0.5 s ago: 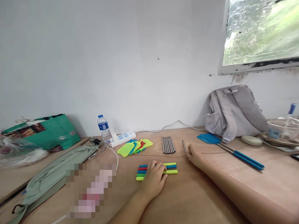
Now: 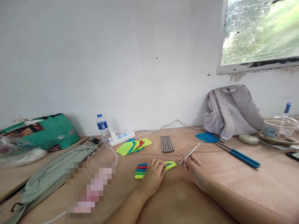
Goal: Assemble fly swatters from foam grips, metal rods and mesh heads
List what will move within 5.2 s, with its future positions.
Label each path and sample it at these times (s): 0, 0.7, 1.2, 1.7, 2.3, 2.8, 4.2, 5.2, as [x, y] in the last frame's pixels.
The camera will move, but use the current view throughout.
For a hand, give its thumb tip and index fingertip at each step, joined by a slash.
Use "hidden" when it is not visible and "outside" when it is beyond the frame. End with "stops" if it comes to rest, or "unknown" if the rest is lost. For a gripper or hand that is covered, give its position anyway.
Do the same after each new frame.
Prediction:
yellow foam grip: [167, 167] [175, 178] [178, 182] [171, 176] [188, 169] [189, 169] [193, 165] hidden
metal rod: [191, 153] [200, 170] [197, 173] [188, 169] [198, 156] [193, 155] [175, 159] [175, 163]
yellow mesh swatter head: [124, 148] [124, 148] [124, 148] [124, 148] [124, 148] [126, 148] [149, 161] [150, 165]
left hand: [166, 170]/[168, 170] [173, 182]/[175, 179] [179, 185]/[177, 185] [173, 178]/[171, 180] [134, 153]/[137, 155] [129, 158]/[131, 155] [149, 157]/[141, 144] [155, 166]/[150, 153]
right hand: [183, 159]/[184, 160] [187, 164]/[177, 171] [178, 169]/[177, 179] [185, 163]/[189, 173] [188, 156]/[193, 163] [185, 158]/[189, 160] [185, 164]/[179, 160] [186, 166]/[181, 164]

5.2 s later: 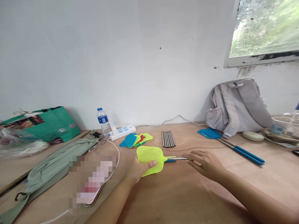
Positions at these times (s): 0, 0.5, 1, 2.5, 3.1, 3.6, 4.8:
metal rod: [178, 159] [181, 162] [184, 152] [227, 144] stops
yellow mesh swatter head: [151, 159] [155, 164] [160, 149] [206, 133] stops
blue foam grip: [170, 161] [170, 161] [170, 161] [170, 165] [168, 161] [169, 165] [167, 168]
metal rod: [173, 139] [173, 139] [173, 139] [183, 141] [203, 164] [203, 165] [188, 161]
left hand: [156, 161]/[151, 147] [161, 169]/[160, 163] [138, 147]/[135, 140] [167, 170]/[171, 165] [166, 165]/[170, 163] [168, 168]/[171, 167] [171, 167]/[171, 169]
right hand: [188, 162]/[182, 159] [188, 165]/[184, 165] [194, 154]/[190, 154] [184, 143]/[187, 144] [189, 156]/[188, 161] [190, 160]/[187, 163] [189, 155]/[182, 164]

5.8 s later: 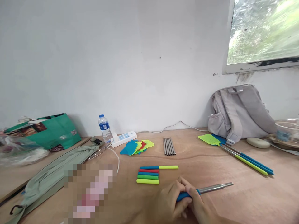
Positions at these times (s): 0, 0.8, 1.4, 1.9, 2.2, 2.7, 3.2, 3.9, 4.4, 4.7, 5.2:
blue foam grip: [188, 195] [189, 174] [189, 176] [193, 178] [195, 180] [193, 163] [193, 164] [193, 165] [197, 169] [196, 170] [200, 169]
metal rod: [215, 187] [204, 161] [199, 159] [186, 155] [179, 153] [176, 153] [176, 157] [175, 158] [178, 168] [178, 170] [181, 168]
blue mesh swatter head: [128, 148] [128, 148] [128, 149] [130, 148] [129, 145] [143, 150] [151, 156] [150, 156] [152, 163] [152, 164] [153, 166]
left hand: [185, 199]/[187, 195] [136, 160]/[137, 157] [135, 159]/[135, 155] [134, 158]/[137, 151] [130, 153]/[131, 143] [139, 152]/[135, 145] [145, 157]/[142, 147] [145, 157]/[142, 147] [147, 162]/[140, 144] [149, 163]/[145, 149] [151, 168]/[148, 156]
right hand: [184, 182]/[181, 193] [184, 168]/[187, 171] [183, 169]/[187, 172] [185, 172]/[188, 171] [183, 173]/[188, 173] [186, 163]/[184, 165] [186, 164]/[181, 164] [186, 165]/[182, 167] [189, 171]/[188, 174] [191, 172]/[187, 171] [193, 171]/[190, 171]

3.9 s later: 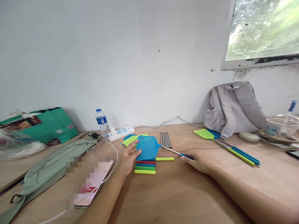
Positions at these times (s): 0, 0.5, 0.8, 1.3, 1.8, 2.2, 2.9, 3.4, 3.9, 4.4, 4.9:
blue foam grip: [188, 156] [191, 160] [190, 161] [194, 160] [193, 163] [192, 164] [241, 147] stops
metal rod: [171, 151] [174, 159] [173, 161] [176, 160] [176, 165] [175, 164] [223, 137] stops
blue mesh swatter head: [147, 148] [149, 154] [149, 156] [150, 158] [150, 163] [147, 164] [200, 127] [203, 129] stops
yellow foam grip: [165, 159] [165, 159] [165, 159] [165, 159] [165, 159] [165, 159] [165, 159] [165, 159] [170, 149] [162, 121] [157, 125]
metal rod: [170, 140] [170, 140] [170, 140] [170, 140] [170, 140] [170, 140] [170, 140] [170, 140] [172, 138] [187, 116] [185, 113]
left hand: [142, 150]/[139, 140] [144, 154]/[138, 138] [146, 155]/[143, 142] [148, 160]/[145, 149] [154, 167]/[152, 162] [155, 166]/[157, 167] [143, 157]/[146, 156] [160, 167]/[164, 159] [167, 152]/[169, 153] [160, 123]/[160, 129] [158, 126]/[159, 133]
right hand: [181, 157]/[177, 159] [184, 163]/[183, 166] [186, 164]/[182, 163] [187, 162]/[185, 163] [186, 165]/[188, 169] [185, 167]/[193, 175] [232, 149]/[231, 149] [181, 147]/[177, 148] [171, 144]/[171, 141] [185, 118]/[185, 120] [185, 112]/[181, 120]

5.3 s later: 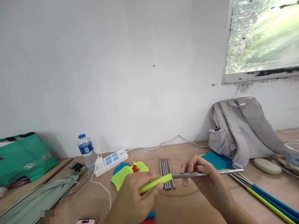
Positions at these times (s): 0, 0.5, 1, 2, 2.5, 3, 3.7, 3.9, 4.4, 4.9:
yellow foam grip: [156, 183] [173, 198] [180, 203] [167, 175] [171, 175] [198, 201] hidden hidden hidden hidden
metal rod: [208, 173] [207, 183] [213, 188] [190, 168] [186, 165] [177, 166] [177, 173] stops
yellow mesh swatter head: [121, 177] [121, 177] [121, 177] [121, 177] [123, 173] [129, 173] [144, 173] [144, 173] [145, 173] [144, 178]
left hand: [161, 183]/[164, 185] [181, 201]/[181, 202] unknown
right hand: [196, 166]/[193, 175] [186, 181]/[175, 189] [183, 185]/[178, 197] [182, 164]/[189, 177] [184, 158]/[186, 165] [173, 170]/[181, 171] [180, 177]/[184, 183] [179, 179]/[182, 184] [180, 179]/[180, 181] [182, 178]/[179, 176]

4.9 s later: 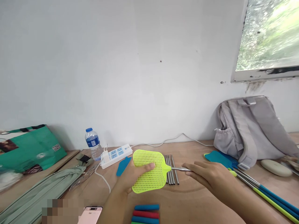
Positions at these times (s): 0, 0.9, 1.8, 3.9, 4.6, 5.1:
metal rod: [181, 169] [189, 191] [251, 184] stops
yellow mesh swatter head: [150, 171] [156, 181] [223, 164] stops
blue mesh swatter head: [123, 166] [123, 166] hidden [143, 182] [143, 185] [146, 193]
metal rod: [175, 171] [175, 171] [175, 171] [171, 181] [172, 184] [175, 189]
left hand: [155, 163]/[152, 158] [138, 150]/[140, 149] unknown
right hand: [188, 173]/[184, 171] [194, 193]/[189, 188] [209, 196]/[202, 190] [181, 184]/[174, 181] [181, 184]/[177, 188] [181, 188]/[184, 194]

